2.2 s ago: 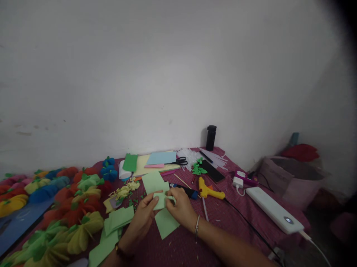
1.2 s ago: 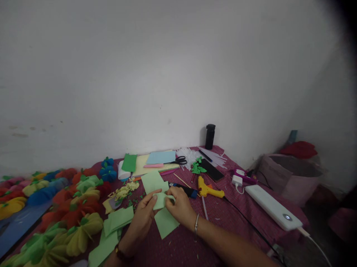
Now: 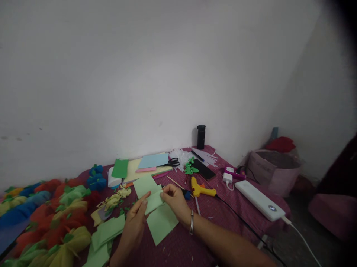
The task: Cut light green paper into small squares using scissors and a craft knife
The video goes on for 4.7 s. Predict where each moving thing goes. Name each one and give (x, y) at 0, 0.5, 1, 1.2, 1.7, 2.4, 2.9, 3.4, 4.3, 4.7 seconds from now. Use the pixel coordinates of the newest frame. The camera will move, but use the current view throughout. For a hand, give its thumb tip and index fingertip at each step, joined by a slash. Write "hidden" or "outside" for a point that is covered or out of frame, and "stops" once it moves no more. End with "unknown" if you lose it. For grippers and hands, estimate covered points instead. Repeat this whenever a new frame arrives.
small folded light green paper: (154, 200) (154, 200) (154, 200) (155, 201) (156, 215) (153, 204) (153, 207) (149, 205) (161, 211) (161, 205)
left hand: (149, 200)/(149, 191) (148, 200)/(149, 191) (149, 200)/(150, 192) (149, 200)/(151, 194) (155, 206)/(153, 216) (149, 202)/(149, 208) (150, 202)/(147, 213) (145, 200)/(144, 209) (164, 217)/(160, 236) (161, 212)/(163, 225)
right hand: (161, 194)/(164, 195) (161, 195)/(164, 195) (161, 195)/(165, 194) (162, 196)/(165, 189) (156, 206)/(157, 196) (156, 199)/(160, 201) (154, 202)/(155, 209) (153, 206)/(158, 220) (157, 207)/(158, 204) (160, 198)/(168, 199)

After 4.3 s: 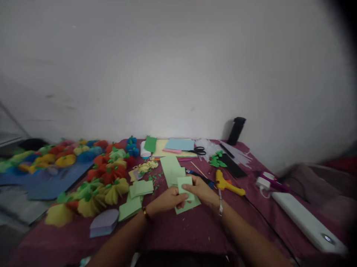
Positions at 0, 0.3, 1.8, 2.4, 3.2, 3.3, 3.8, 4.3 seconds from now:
small folded light green paper: (186, 188) (186, 184) (174, 177) (177, 184) stops
left hand: (188, 195)/(183, 208) (186, 190)/(185, 200) (170, 174)/(180, 179) (175, 178)/(180, 176) (182, 185)/(185, 175) (182, 185)/(184, 176) (179, 180)/(184, 176) (175, 177)/(181, 175)
right hand: (183, 184)/(183, 183) (186, 178)/(192, 181) (181, 182)/(179, 182) (182, 182)/(181, 183) (182, 181)/(181, 184) (182, 182)/(181, 184) (182, 181)/(181, 185) (183, 179)/(181, 182)

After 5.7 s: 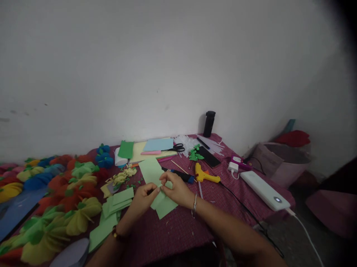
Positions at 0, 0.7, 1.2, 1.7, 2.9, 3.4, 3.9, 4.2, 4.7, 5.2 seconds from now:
small folded light green paper: (158, 198) (155, 190) (154, 187) (158, 187) (158, 180) (162, 183) (116, 204) stops
long light green paper sheet: (155, 182) (155, 182) (155, 182) (155, 182) (155, 182) (155, 182) (155, 182) (155, 182) (152, 174) (170, 209)
left hand: (160, 188)/(157, 197) (154, 183)/(153, 191) (152, 182)/(152, 187) (156, 183)/(154, 190) (161, 186)/(160, 190) (156, 190)/(155, 195) (125, 184)/(119, 187) (173, 221)/(173, 214) (159, 188)/(160, 192) (190, 242)/(198, 243)
right hand: (164, 187)/(161, 181) (158, 184)/(163, 186) (153, 190)/(158, 194) (153, 190)/(157, 192) (163, 178)/(168, 181) (171, 170)/(174, 172) (168, 178)/(170, 180) (171, 179)/(171, 181) (169, 177)/(170, 180) (164, 185)/(164, 185)

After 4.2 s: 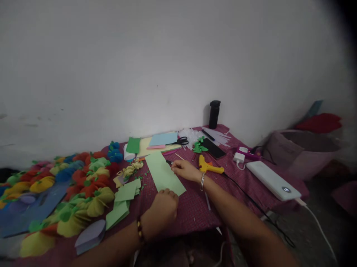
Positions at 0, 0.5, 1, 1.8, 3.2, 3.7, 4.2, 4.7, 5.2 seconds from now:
long light green paper sheet: (164, 174) (155, 167) (174, 196) (164, 185) (161, 188) (162, 182) stops
left hand: (175, 209)/(176, 203) (162, 180)/(163, 183) (189, 226)/(197, 228) (154, 174)/(157, 179) (156, 175)/(155, 181) (153, 174)/(152, 178) (147, 173)/(147, 179) stops
right hand: (173, 171)/(173, 173) (171, 170)/(172, 172) (167, 177)/(167, 177) (162, 176)/(162, 178) (166, 171)/(169, 176) (172, 164)/(174, 171) stops

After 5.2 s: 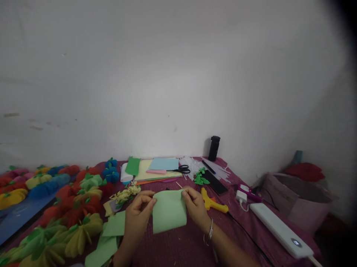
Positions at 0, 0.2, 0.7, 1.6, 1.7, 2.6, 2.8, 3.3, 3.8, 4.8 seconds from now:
left hand: (154, 198)/(153, 205) (155, 201)/(157, 203) (158, 200)/(155, 206) (159, 197)/(158, 201) (159, 198)/(158, 201) (159, 200)/(160, 204) (160, 199)/(161, 202) (160, 199)/(160, 205) (159, 200)/(159, 206) (155, 196)/(156, 196)
right hand: (183, 192)/(184, 201) (183, 192)/(183, 201) (178, 196)/(180, 201) outside (201, 266)/(197, 266) (179, 193)/(181, 197) (179, 192)/(181, 197) (179, 192)/(181, 197) (179, 192)/(181, 197) (183, 190)/(177, 180)

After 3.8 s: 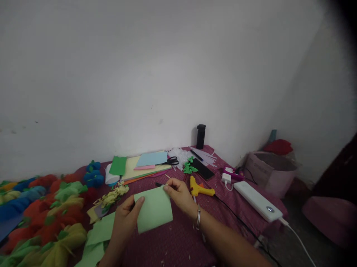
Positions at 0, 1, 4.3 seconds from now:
long light green paper sheet: (154, 208) (150, 203) (126, 186)
left hand: (144, 199)/(145, 204) (139, 196)/(141, 195) (112, 192)/(115, 193)
right hand: (164, 187)/(167, 192) (167, 184)/(162, 175) (164, 194)/(161, 187)

